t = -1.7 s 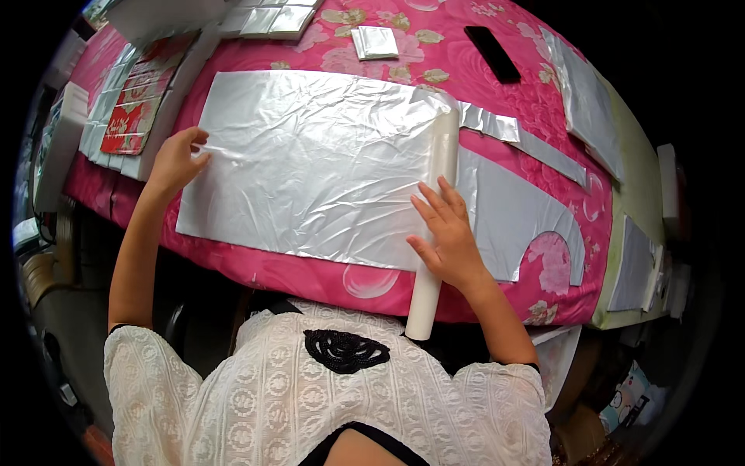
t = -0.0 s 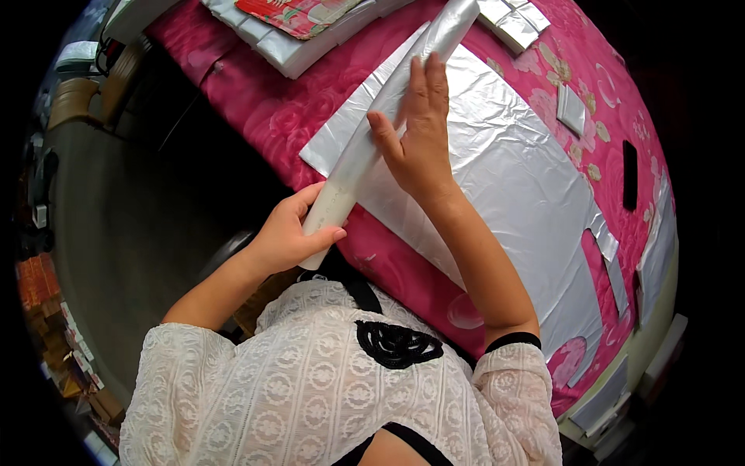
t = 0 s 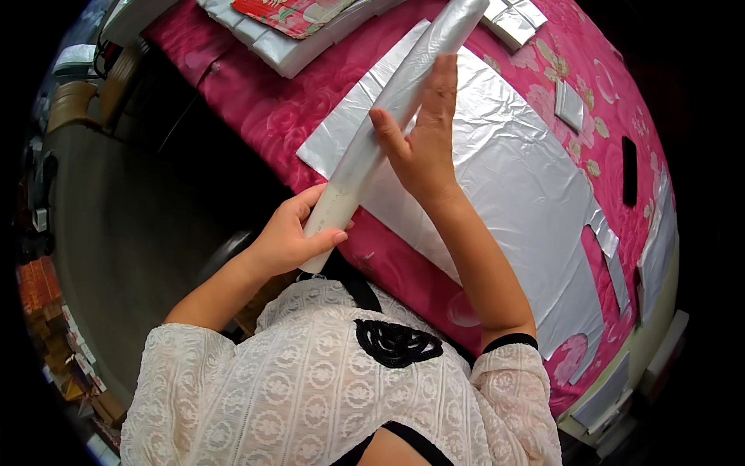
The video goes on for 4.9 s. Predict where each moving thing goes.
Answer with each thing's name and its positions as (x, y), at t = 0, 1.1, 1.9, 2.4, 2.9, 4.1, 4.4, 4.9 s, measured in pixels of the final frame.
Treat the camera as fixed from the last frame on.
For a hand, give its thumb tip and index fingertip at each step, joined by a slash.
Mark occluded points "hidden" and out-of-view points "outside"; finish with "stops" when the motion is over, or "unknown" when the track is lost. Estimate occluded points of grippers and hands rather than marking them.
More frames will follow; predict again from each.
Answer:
white plastic tube: (390, 122) (465, 166) (454, 177) (398, 225) (398, 232) (484, 211) (484, 211) (586, 233)
translucent plastic apron: (403, 99) (497, 147) (491, 156) (440, 206) (445, 214) (505, 202) stops
left hand: (348, 235)/(349, 197) (413, 279)/(432, 238) (407, 218)/(410, 226) (355, 280)/(357, 274) (357, 281)/(357, 273) (425, 298)/(465, 257) (419, 312)/(458, 264) (414, 316)/(463, 275)
right hand: (371, 111)/(442, 56) (479, 198)/(467, 172) (406, 237)/(413, 220) (522, 190)/(518, 183) (509, 169)/(506, 175) (553, 157)/(550, 157) (563, 173)/(564, 155) (578, 249)/(594, 231)

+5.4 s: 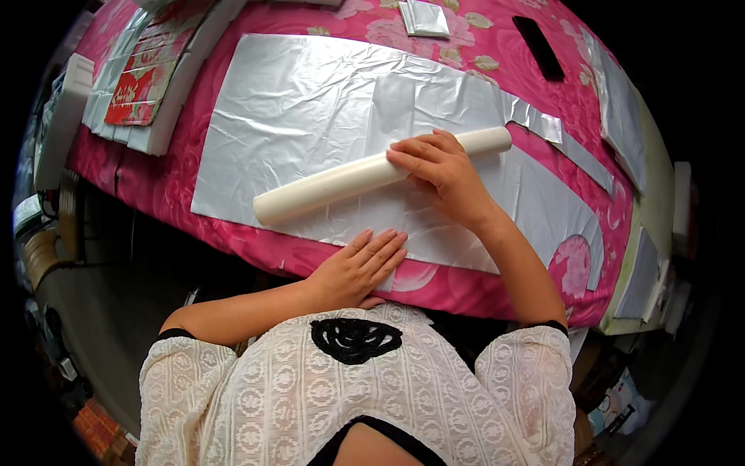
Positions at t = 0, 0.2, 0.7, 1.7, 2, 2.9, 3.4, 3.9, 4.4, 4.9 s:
white plastic tube: (382, 170) (367, 98) (366, 86) stops
translucent plastic apron: (390, 186) (387, 179) (385, 180) (387, 159) (392, 147) (389, 151) (388, 190) (379, 193) (378, 182) (391, 185)
left hand: (380, 303)/(401, 250) (381, 305)/(402, 252) (358, 292)/(372, 276) (366, 197)/(369, 161) (388, 230)/(390, 171) (368, 199)/(378, 183) (364, 256)/(373, 242) (361, 230)/(369, 198) (368, 209)/(339, 150) (409, 234)/(382, 156)
right hand: (415, 176)/(392, 154) (396, 101)/(373, 81) (410, 227)/(381, 210) (410, 183)/(408, 187) (406, 168)/(407, 182) (406, 183)/(395, 150) (407, 218)/(395, 205) (399, 208)/(399, 206) (394, 193)/(403, 199) (396, 203)/(412, 200)

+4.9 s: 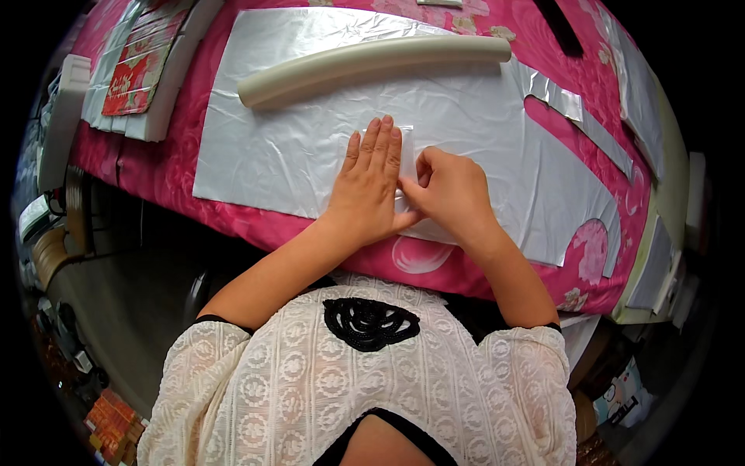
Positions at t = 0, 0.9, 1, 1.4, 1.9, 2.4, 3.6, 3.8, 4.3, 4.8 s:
white plastic tube: (374, 55) (374, 55) (374, 55) (374, 55) (377, 62) (454, 161) (508, 177) (498, 173) stops
translucent plastic apron: (403, 161) (318, 216) (337, 192) outside outside stops
translucent plastic apron: (372, 107) (372, 107) (372, 107) (372, 107) (372, 107) (372, 107) (457, 154) (416, 146) (432, 155) (441, 157)
left hand: (422, 212)/(392, 130) (308, 238)/(325, 183) (318, 235)/(318, 179) (341, 230)/(349, 190) (350, 232)/(361, 195) (454, 230)/(464, 160) (425, 154)/(425, 161) (376, 159)/(375, 158) (425, 214)/(417, 195) (389, 166)/(382, 171)
right hand: (408, 180)/(425, 176) (344, 218)/(342, 198) (364, 180)/(364, 171) outside (451, 76)/(447, 43) (471, 234)/(480, 199) (449, 276)/(459, 246) (460, 255)/(467, 233) (413, 226)/(421, 207) (614, 248)/(614, 244)

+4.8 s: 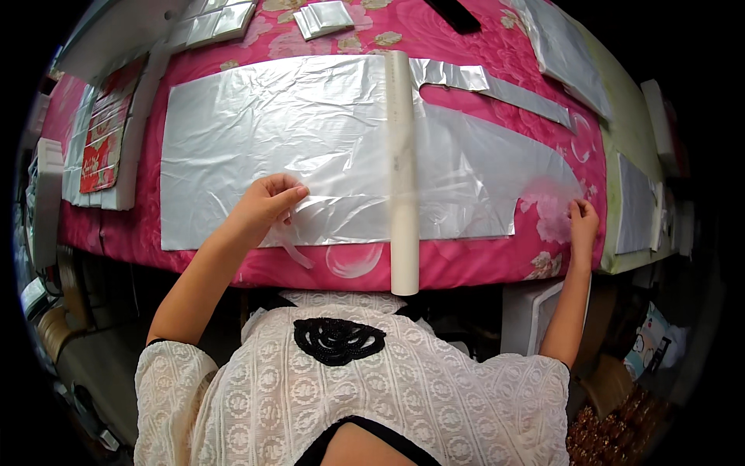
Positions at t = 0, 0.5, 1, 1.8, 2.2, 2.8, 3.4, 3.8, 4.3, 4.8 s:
white plastic tube: (403, 165) (398, 169) (406, 170) (405, 171) (404, 171) (404, 171) (404, 171) (404, 171) (404, 171) (363, 176)
translucent plastic apron: (355, 169) (340, 169) (312, 159) (310, 155) (315, 153) (312, 159) (304, 133) (310, 148) (302, 156) (274, 154)
left hand: (305, 189)/(303, 196) (277, 179)/(274, 186) (184, 164)/(178, 155) (384, 198)/(384, 150) (385, 200)/(384, 153) (380, 203)/(379, 154) (390, 154)/(374, 106) (271, 139)/(266, 121) (190, 184)/(183, 174) (138, 223)/(130, 213)
right hand: (575, 200)/(574, 196) (386, 276)/(413, 273) (404, 276)/(425, 277) (401, 206)/(422, 211) (430, 62)/(418, 63) (598, 100)/(589, 86) (355, 175)/(359, 77) (538, 70)/(548, 59) (439, 146)/(435, 121) (332, 199)/(317, 164)

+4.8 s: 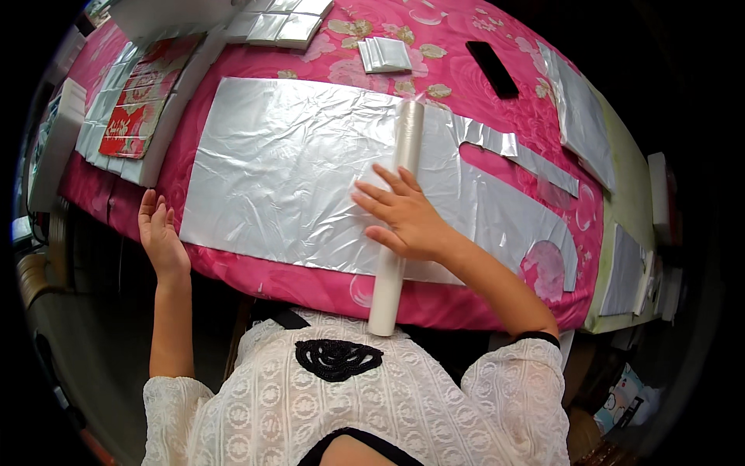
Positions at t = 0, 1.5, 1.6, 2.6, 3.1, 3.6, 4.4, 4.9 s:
white plastic tube: (397, 216) (247, 203) (254, 203) (288, 253) (280, 301) (335, 198) (427, 164) (340, 217)
translucent plastic apron: (314, 175) (265, 169) (271, 170) (310, 219) (405, 168) (366, 185) (358, 193) (354, 189)
left hand: (158, 204)/(151, 191) (233, 312)/(285, 294) (238, 310)/(288, 293) (266, 320)/(274, 310) (228, 341)/(245, 342) (320, 260)/(332, 215) (345, 319)/(358, 262) (355, 322)/(362, 271)
right hand: (367, 231)/(357, 196) (249, 151)/(264, 135) (256, 154)/(270, 139) (347, 148)/(353, 154) (461, 107)/(460, 113) (394, 116)/(395, 120) (443, 187)/(450, 160) (379, 229)/(367, 197)

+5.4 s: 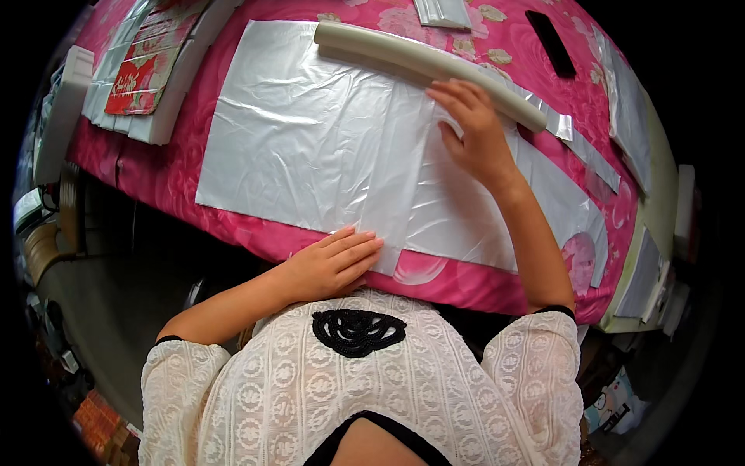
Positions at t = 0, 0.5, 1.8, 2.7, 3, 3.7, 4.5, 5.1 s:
translucent plastic apron: (396, 169) (396, 216) (409, 143) (397, 191) (402, 183) (414, 165) (398, 150) (311, 271)
left hand: (362, 281)/(379, 254) (373, 279)/(387, 234) (391, 199)/(401, 162) (360, 233)/(388, 210) (371, 208)/(388, 170) (422, 206)/(417, 140) (367, 223)/(360, 172) (297, 267)/(297, 261)
right hand: (448, 126)/(433, 94) (413, 211)/(398, 193) (424, 166)/(415, 137) (412, 225)/(402, 209) (419, 196)/(416, 190) (418, 160)/(427, 183) (378, 172)/(390, 123) (312, 258)/(309, 240)

